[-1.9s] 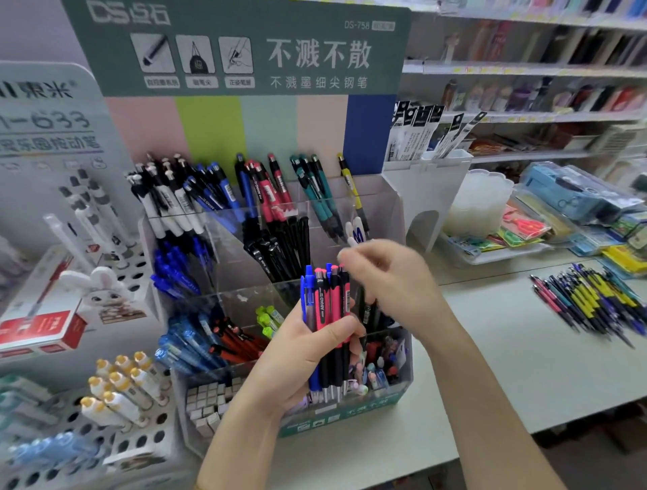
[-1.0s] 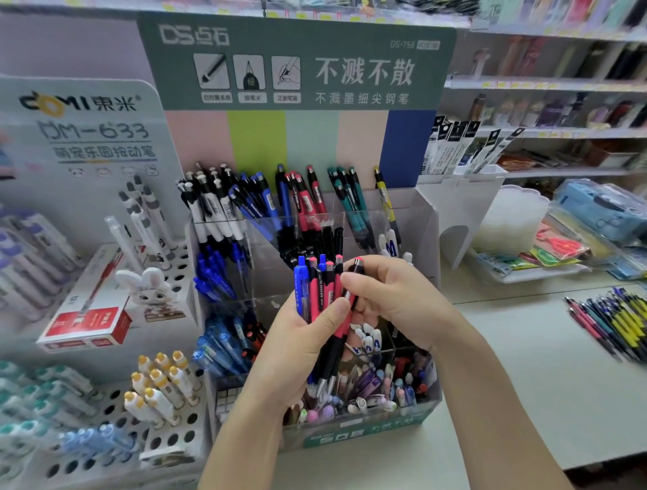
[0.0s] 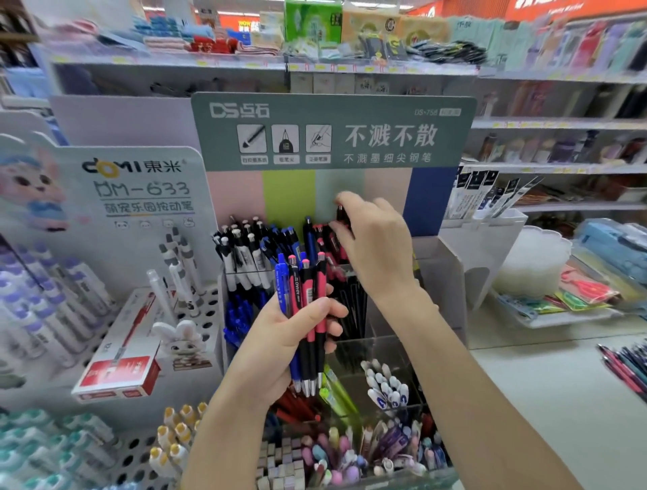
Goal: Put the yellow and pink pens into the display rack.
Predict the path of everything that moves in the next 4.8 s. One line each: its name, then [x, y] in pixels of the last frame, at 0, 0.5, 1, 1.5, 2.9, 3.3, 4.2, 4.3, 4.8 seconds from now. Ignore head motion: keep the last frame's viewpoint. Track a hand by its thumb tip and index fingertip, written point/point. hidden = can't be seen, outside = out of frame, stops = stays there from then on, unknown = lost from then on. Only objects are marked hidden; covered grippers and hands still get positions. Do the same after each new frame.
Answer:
pink and black pens: [341, 237] [334, 252] hidden hidden hidden hidden hidden hidden hidden
pink and black pens: [309, 318] [307, 305] [309, 301] [327, 298] [337, 226] [330, 244] hidden hidden hidden
bunch of blue pens: [284, 303] [282, 293] [286, 285] [303, 281] [289, 292] [288, 292] [284, 296] [291, 300] [280, 323]
left hand: [331, 303]/[335, 287] [328, 290]/[332, 285] [331, 283]/[333, 288] [327, 262]/[344, 284] [305, 261]/[320, 271] [302, 256]/[318, 267] [315, 277]/[320, 272] [325, 290]/[325, 287] [310, 336]/[318, 340]
right hand: [335, 223]/[341, 200] [341, 221]/[343, 207] [338, 225]/[335, 219] [321, 257]/[324, 243] [325, 202]/[337, 186] [316, 233]/[337, 196] [323, 222]/[321, 210] [312, 232]/[309, 222] [269, 309]/[271, 309]

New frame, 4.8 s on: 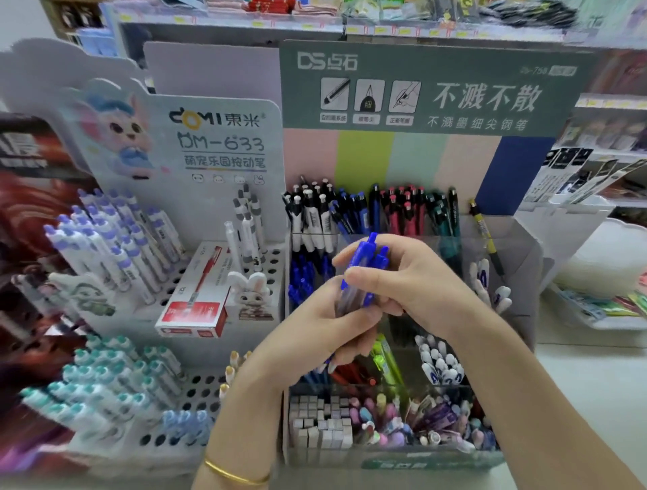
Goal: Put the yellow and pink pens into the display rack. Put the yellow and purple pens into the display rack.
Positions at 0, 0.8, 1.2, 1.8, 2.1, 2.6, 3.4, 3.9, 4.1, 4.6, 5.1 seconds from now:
bunch of blue pens: [354, 286] [332, 279] [347, 301] stops
left hand: [382, 302]/[389, 307] [295, 311]/[302, 303] [300, 319]/[309, 310] [573, 398]/[579, 396] outside outside outside outside outside outside outside
right hand: [344, 271]/[346, 271] [325, 265]/[339, 264] [324, 297]/[343, 268] [622, 394]/[617, 380] outside outside outside outside outside outside outside

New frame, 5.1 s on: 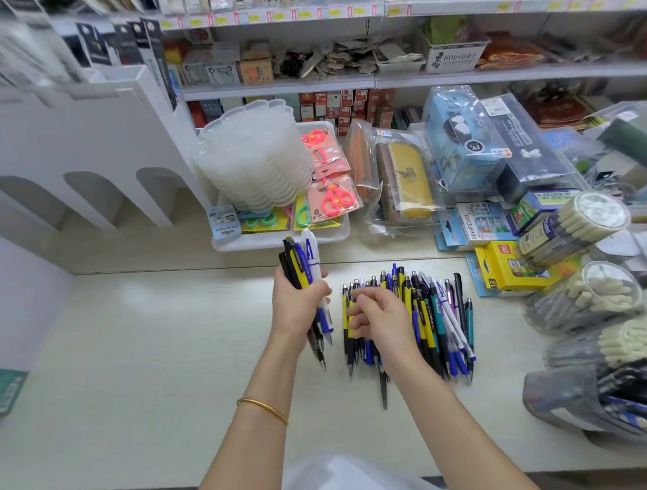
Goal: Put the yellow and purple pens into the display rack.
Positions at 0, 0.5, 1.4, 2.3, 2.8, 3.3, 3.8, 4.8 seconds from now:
pair of white pens: [315, 273] [365, 233] [287, 300] outside outside hidden hidden hidden
yellow and black pen: [301, 278] [341, 263] [268, 334] outside outside outside outside outside
blue pen: [309, 283] [350, 250] [277, 314] outside outside outside outside outside
pair of black pens: [290, 275] [319, 247] [244, 322] outside outside outside outside outside
left hand: [327, 289]/[312, 264] [371, 260]/[346, 221] [315, 323]/[290, 303] outside outside outside outside outside
right hand: [366, 299]/[353, 294] [349, 249]/[325, 237] [297, 317]/[270, 313] outside outside outside outside outside

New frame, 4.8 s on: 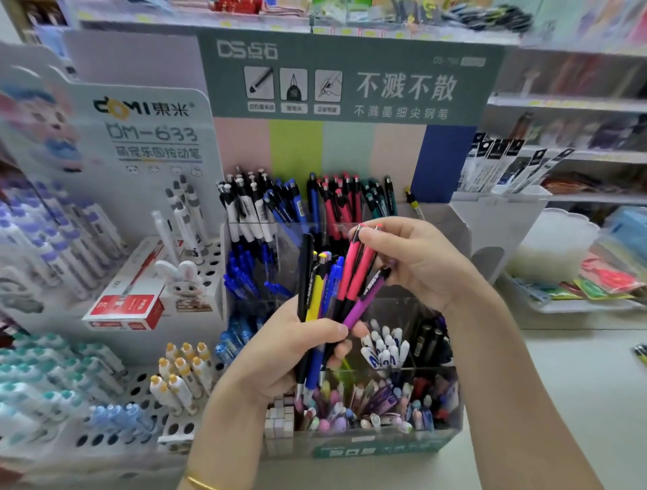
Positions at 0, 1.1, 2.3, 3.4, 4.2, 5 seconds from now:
pink and black pens: [354, 275] [347, 196] hidden hidden hidden hidden
purple and black pen: [362, 306] [339, 284] [400, 303] [381, 246] hidden hidden
yellow and black pen: [314, 308] [296, 293] [341, 316] [332, 305] [331, 308] [362, 299]
yellow and black pen: hidden hidden hidden hidden [351, 302] [420, 296]
teal and black pen: hidden [305, 286] hidden [345, 296] [363, 303] [375, 275]
blue pen: [326, 318] [312, 309] [354, 322] [356, 307] [373, 314] [383, 289]
pair of black pens: [304, 288] [281, 277] [330, 295] [317, 294] [320, 293] [353, 286]
left hand: [349, 334]/[362, 317] [340, 311]/[345, 287] [380, 333]/[371, 327] [373, 319]/[377, 294] [360, 334]/[404, 303] [389, 293]/[402, 295]
right hand: [355, 237]/[348, 239] [347, 175]/[352, 163] [367, 276]/[356, 248] [376, 238]/[383, 228] [379, 231]/[364, 249] [388, 243]/[390, 235]

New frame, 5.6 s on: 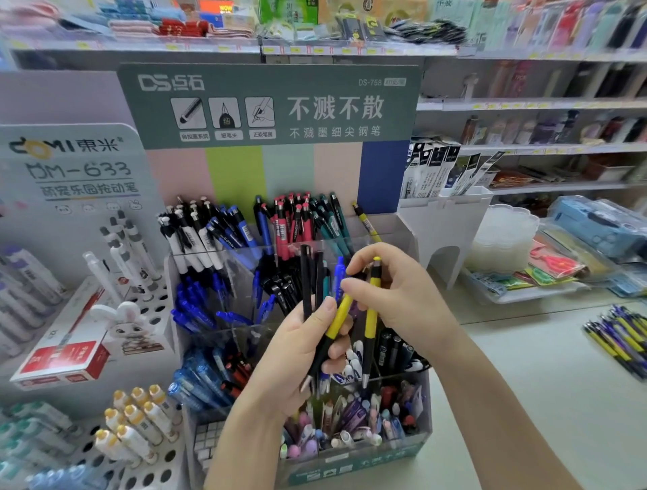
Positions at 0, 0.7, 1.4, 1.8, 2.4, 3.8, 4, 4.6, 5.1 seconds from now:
yellow and black pen: [337, 321] [395, 200] [379, 233] hidden hidden [368, 232] stops
yellow and black pen: [372, 318] [405, 201] [384, 237] hidden hidden [372, 235] stops
teal and black pen: [327, 288] [339, 279] [338, 276] [346, 228] [339, 224] hidden hidden hidden hidden
blue pen: [337, 288] [353, 294] [333, 284] [325, 291] [316, 298] [243, 278] [230, 294] [226, 315] [226, 315]
pair of black pens: [308, 295] [321, 278] [320, 270] [310, 275] [297, 279] [158, 345] [152, 344] [148, 346] [306, 292]
left hand: [342, 296]/[355, 313] [351, 285]/[360, 274] [357, 289]/[371, 263] [343, 285]/[359, 273] [326, 291]/[340, 278] [188, 353]/[204, 327] [183, 351]/[202, 329] [173, 351]/[195, 352] [268, 355]/[276, 343]
right hand: [339, 281]/[347, 274] [407, 166]/[412, 168] [370, 200]/[365, 193] [356, 198]/[351, 201] [333, 201]/[345, 195] [271, 241]/[260, 235] [241, 267]/[237, 255] [246, 307]/[230, 272] [324, 264]/[321, 275]

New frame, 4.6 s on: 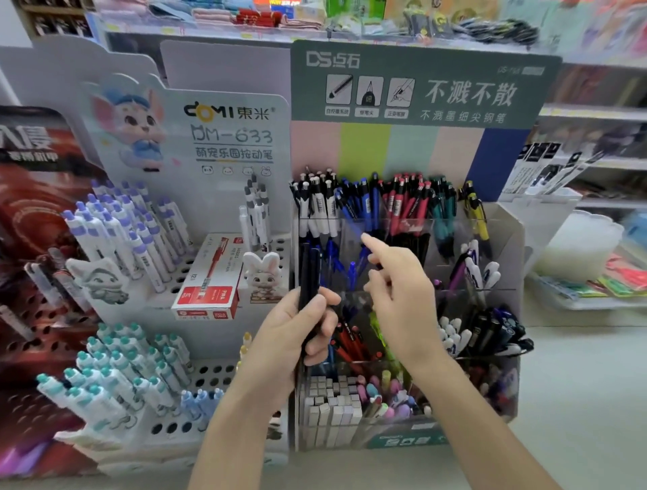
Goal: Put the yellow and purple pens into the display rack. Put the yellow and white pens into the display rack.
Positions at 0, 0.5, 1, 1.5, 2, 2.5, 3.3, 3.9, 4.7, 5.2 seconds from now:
pair of black pens: [308, 288] [449, 257] [413, 261] [401, 265] [401, 265] [401, 265] hidden hidden hidden hidden
left hand: [322, 297]/[338, 301] [393, 315]/[397, 306] [400, 307]/[389, 281] [386, 289]/[364, 258] [388, 295]/[372, 268] [466, 314]/[473, 292] outside outside outside outside
right hand: [371, 270]/[361, 237] [458, 236]/[454, 246] [407, 256]/[421, 266] [411, 270]/[433, 275] [409, 272]/[410, 264] [526, 296]/[512, 278] outside outside outside outside

